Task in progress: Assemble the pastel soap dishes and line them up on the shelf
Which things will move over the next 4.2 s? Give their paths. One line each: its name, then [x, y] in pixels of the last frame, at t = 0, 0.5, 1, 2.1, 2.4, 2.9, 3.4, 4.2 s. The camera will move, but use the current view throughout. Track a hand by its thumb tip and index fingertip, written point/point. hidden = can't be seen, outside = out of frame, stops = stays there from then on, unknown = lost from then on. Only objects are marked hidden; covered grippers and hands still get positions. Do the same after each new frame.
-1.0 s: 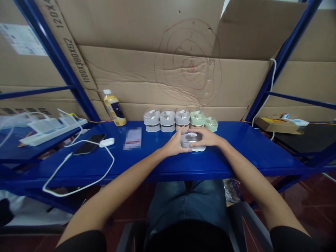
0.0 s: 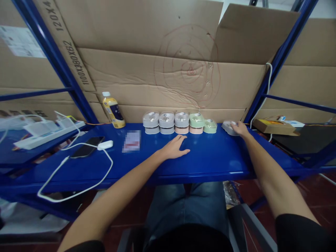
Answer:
grey soap dish: [230, 127] [228, 127] [224, 126] stops
green soap dish: [210, 126] [209, 126] [215, 137] [183, 131] [193, 146] [193, 143] stops
clear soap dish lid: [230, 125] [228, 125] [223, 124] stops
clear soap dish lid: [210, 123] [209, 124] [215, 135] [211, 126] [202, 134] [192, 140] stops
left hand: [190, 151]/[188, 138] [190, 151]/[189, 139] [190, 151]/[189, 139] [182, 137]/[182, 133] [194, 154]/[194, 137] [195, 156]/[190, 131] [194, 152]/[186, 127] [195, 152]/[185, 126]
right hand: [230, 123]/[234, 124] [209, 130]/[211, 120] [210, 138]/[218, 129] [204, 130]/[207, 120] [200, 144]/[195, 127] [193, 155]/[184, 135] stops

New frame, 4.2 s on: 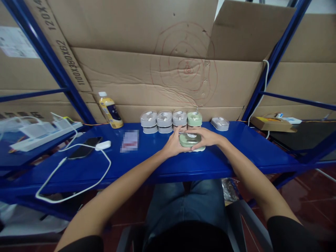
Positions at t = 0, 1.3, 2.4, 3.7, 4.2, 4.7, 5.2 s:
green soap dish: [190, 140] [205, 145] [209, 125] stops
green soap dish: [194, 118] [194, 118] [194, 118] [189, 141] [183, 128] [189, 141] [191, 141]
clear soap dish lid: [191, 137] [206, 142] [209, 122] stops
clear soap dish lid: [194, 115] [194, 115] [194, 115] [206, 122] [205, 121] [191, 136] [192, 138]
left hand: [193, 150]/[183, 125] [187, 146]/[185, 131] [185, 145]/[184, 136] [187, 146]/[188, 142] [179, 134]/[180, 132] [189, 150]/[182, 126] [190, 152]/[188, 126]
right hand: [192, 151]/[181, 132] [209, 156]/[206, 135] [189, 122]/[199, 115] [200, 124]/[202, 118] [200, 124]/[202, 116] [192, 147]/[186, 131] [193, 150]/[183, 133]

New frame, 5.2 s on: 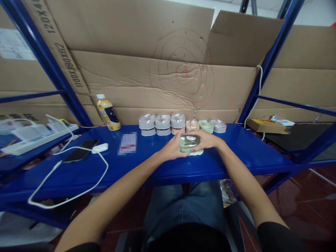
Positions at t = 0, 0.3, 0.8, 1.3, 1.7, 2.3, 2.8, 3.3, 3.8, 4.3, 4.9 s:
green soap dish: [190, 143] [190, 143] [188, 144] [187, 145] [185, 144] [218, 118] stops
pink soap dish: [192, 125] [192, 125] [192, 125] [192, 125] [192, 125] [192, 125] [191, 127] [193, 139] [187, 146] [188, 140] [189, 139]
clear soap dish lid: [190, 140] [191, 140] [188, 141] [188, 142] [186, 141] [218, 116] stops
clear soap dish lid: [192, 123] [192, 123] [192, 123] [192, 123] [192, 123] [192, 123] [192, 124] [193, 135] [199, 127] [204, 127] [198, 128]
left hand: [189, 154]/[186, 128] [188, 155]/[187, 128] [188, 156]/[186, 128] [188, 156]/[185, 130] [185, 154]/[182, 131] [180, 140]/[178, 128] [180, 141]/[178, 131] [183, 143]/[179, 130] [186, 154]/[188, 139] [184, 144]/[185, 142] [184, 145]/[185, 143]
right hand: [191, 152]/[182, 135] [191, 152]/[182, 135] [190, 154]/[182, 135] [190, 155]/[181, 137] [191, 156]/[182, 135] [214, 120]/[226, 114] [197, 126]/[200, 117] [186, 139]/[195, 130] [197, 136]/[194, 122] [200, 126]/[200, 120] [199, 140]/[195, 122]

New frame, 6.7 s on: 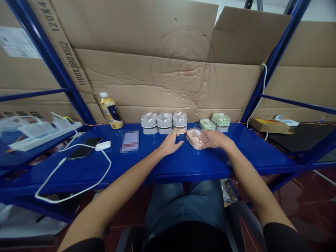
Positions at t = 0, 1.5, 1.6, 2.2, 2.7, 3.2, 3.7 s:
grey soap dish: [180, 119] [186, 137] [185, 140] [186, 142] [175, 124] [185, 141] [187, 141]
clear soap dish lid: [180, 116] [186, 134] [185, 138] [200, 125] [205, 124] [191, 134] [188, 138]
left hand: [183, 142]/[180, 129] [182, 143]/[178, 126] [183, 148]/[181, 129] [186, 149]/[186, 136] [173, 129]/[175, 127] [188, 147]/[183, 130] [189, 150]/[183, 127]

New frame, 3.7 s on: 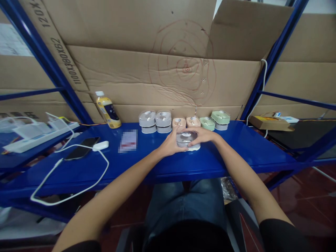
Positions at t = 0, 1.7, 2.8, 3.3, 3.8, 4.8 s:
grey soap dish: [186, 139] [207, 117] stops
pink soap dish: [179, 123] [178, 124] [180, 126] [179, 127] [184, 139] [175, 125]
clear soap dish lid: [187, 137] [207, 115] stops
clear soap dish lid: [179, 121] [179, 121] [181, 123] [180, 123] [184, 135] [205, 121]
left hand: [188, 149]/[182, 125] [184, 137]/[186, 126] [186, 139]/[186, 128] [186, 140]/[185, 129] [186, 148]/[183, 133] [174, 132]/[177, 130]

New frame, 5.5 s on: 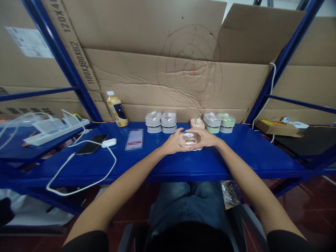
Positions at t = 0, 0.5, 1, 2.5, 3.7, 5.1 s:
pink soap dish: [190, 141] [188, 139] [188, 140] [184, 125] stops
grey soap dish: [169, 119] [169, 119] [169, 119] [172, 117] [186, 143] [185, 139]
clear soap dish lid: [190, 138] [189, 136] [189, 138] [184, 122] stops
clear soap dish lid: [169, 116] [169, 116] [169, 116] [172, 115] [200, 128] [186, 137]
left hand: [190, 151]/[184, 128] [189, 149]/[184, 128] [188, 151]/[186, 132] [173, 124]/[176, 113] [185, 152]/[186, 134] [187, 151]/[182, 127]
right hand: [192, 150]/[185, 132] [190, 148]/[185, 131] [189, 150]/[185, 133] [194, 120]/[195, 118] [194, 136]/[192, 124] [188, 150]/[180, 132]

